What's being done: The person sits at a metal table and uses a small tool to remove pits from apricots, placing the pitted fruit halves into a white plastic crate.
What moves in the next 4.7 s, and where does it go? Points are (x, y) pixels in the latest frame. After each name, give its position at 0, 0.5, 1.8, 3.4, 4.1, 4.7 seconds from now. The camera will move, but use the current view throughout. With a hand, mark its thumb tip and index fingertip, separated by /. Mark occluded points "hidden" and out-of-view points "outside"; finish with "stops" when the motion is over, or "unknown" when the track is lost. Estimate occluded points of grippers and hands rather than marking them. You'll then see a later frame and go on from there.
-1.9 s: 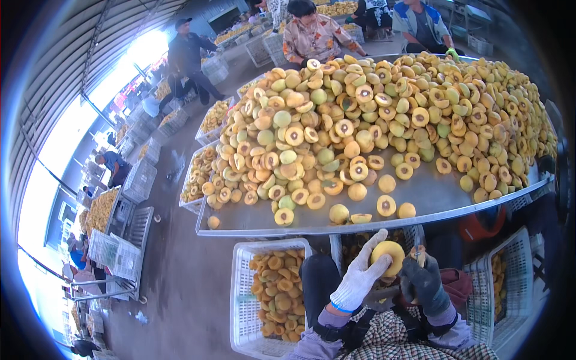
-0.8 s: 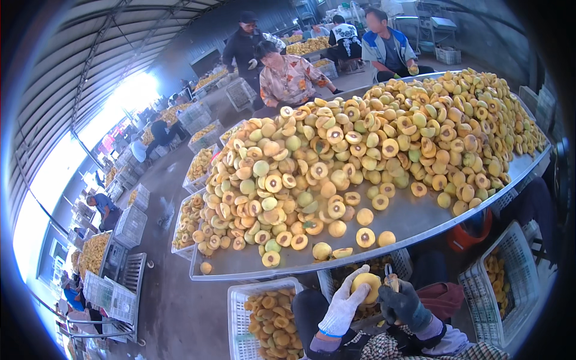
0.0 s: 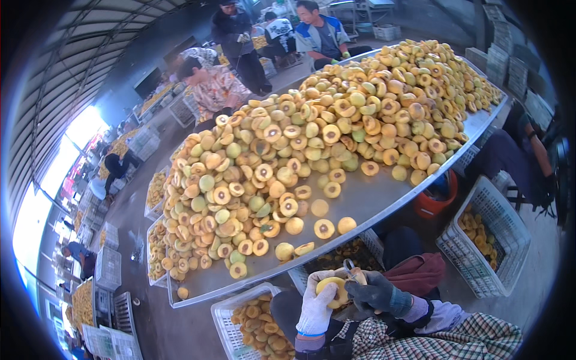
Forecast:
small pitting tool: (356, 274) (356, 275) (352, 286) (373, 277) hidden hidden
yellow apricot half: (332, 292) (333, 292) (340, 273) hidden hidden hidden
left hand: (333, 284)/(330, 275) (336, 284)/(335, 271) (324, 278)/(324, 255) (358, 264)/(364, 249) (378, 263)/(376, 248) (380, 255)/(377, 245)
right hand: (348, 283)/(343, 287) (350, 285)/(345, 285) (344, 300)/(339, 298) (361, 285)/(358, 306) (383, 278)/(380, 295) (388, 265)/(390, 280)

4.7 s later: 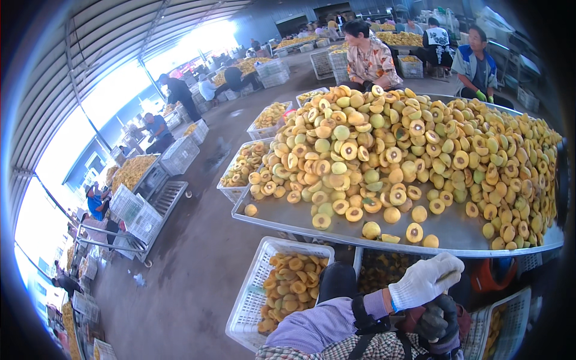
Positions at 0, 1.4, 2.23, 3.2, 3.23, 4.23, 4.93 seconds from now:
small pitting tool: hidden (425, 294) (412, 298) (429, 283) (429, 282) (405, 297) (406, 296)
yellow apricot half: hidden (436, 282) (426, 272) hidden hidden hidden hidden
yellow apricot half: (414, 233) (414, 233) (414, 233) (418, 237) (418, 238) (406, 274) (407, 277)
left hand: (457, 275)/(460, 266) (438, 263)/(444, 272) (421, 245)/(436, 254) (422, 242)/(414, 229) (422, 242)/(414, 229) (411, 282)/(412, 261) (414, 284)/(410, 261)
right hand: (445, 295)/(440, 306) (424, 301)/(424, 316) (410, 309)/(402, 322) (420, 293)/(417, 307) (419, 293)/(416, 306) (392, 299)/(385, 304) (395, 299)/(386, 299)

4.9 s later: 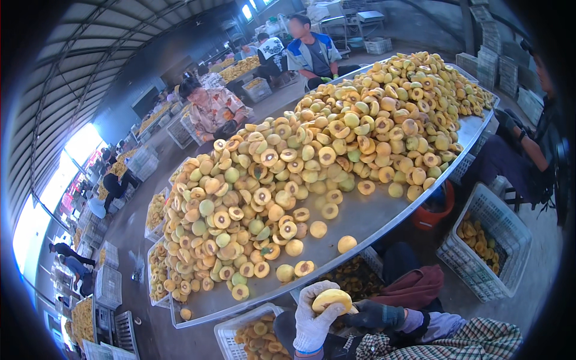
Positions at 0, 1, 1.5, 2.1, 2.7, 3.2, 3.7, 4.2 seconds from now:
small pitting tool: (351, 310) (355, 303) (350, 305) (350, 313) (346, 318) (341, 318) (348, 306) (346, 307)
yellow apricot half: (332, 302) (351, 277) (345, 280) (347, 287) (342, 292) (334, 295) (341, 281) (325, 283)
left hand: (342, 305)/(325, 288) (352, 282)/(335, 269) (346, 283)/(333, 273) (350, 290)/(334, 278) (349, 293)/(333, 284) (347, 292)/(331, 285) (353, 276)/(342, 270) (327, 274)/(326, 267)
right hand: (340, 320)/(336, 322) (346, 312)/(348, 315) (340, 313)/(346, 318) (345, 325)/(342, 325) (338, 329)/(334, 327) (333, 326)/(334, 323) (343, 310)/(340, 309) (341, 317)/(333, 308)

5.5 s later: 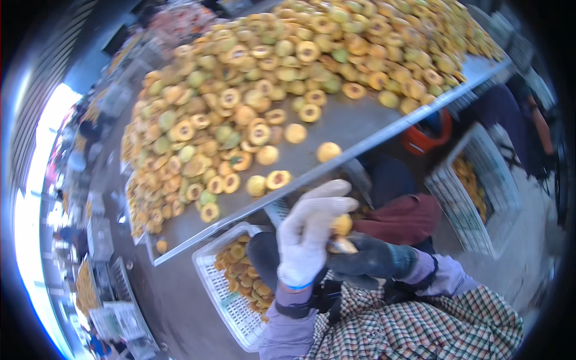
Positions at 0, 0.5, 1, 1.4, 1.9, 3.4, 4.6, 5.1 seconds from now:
small pitting tool: (343, 245) (340, 262) (336, 232) (327, 233) (324, 219) (340, 225) (331, 255) (329, 236)
yellow apricot half: (341, 224) (342, 246) hidden hidden hidden hidden hidden hidden
yellow apricot half: (266, 155) (266, 155) (266, 155) (267, 155) (304, 184) (323, 204) (314, 223) hidden
left hand: (328, 211)/(346, 206) (340, 248)/(346, 232) (233, 232)/(224, 227) (280, 161)/(264, 152) (295, 181)/(298, 166) (317, 202)/(316, 184) (281, 192)/(315, 194) (256, 202)/(249, 194)
right hand: (331, 264)/(333, 271) (342, 272)/(338, 284) (334, 252)/(339, 263) (319, 249)/(326, 257) (317, 231)/(314, 225) (327, 238)/(336, 254) (335, 272)/(339, 286) (331, 256)/(327, 262)

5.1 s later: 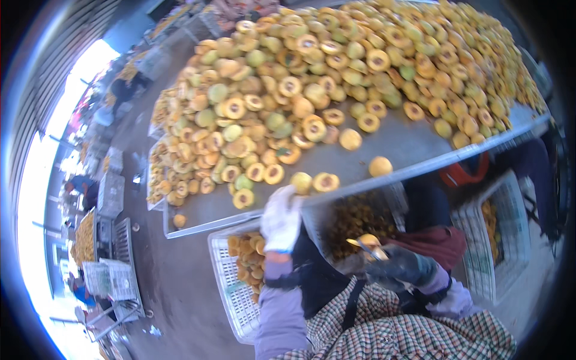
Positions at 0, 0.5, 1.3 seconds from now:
yellow apricot half: (301, 183) (303, 177) (343, 221)
left hand: (299, 200)/(293, 190) (295, 168)/(300, 161) (341, 209)/(344, 193)
right hand: (371, 271)/(363, 276) (368, 256)/(372, 265) (369, 256)/(367, 259)

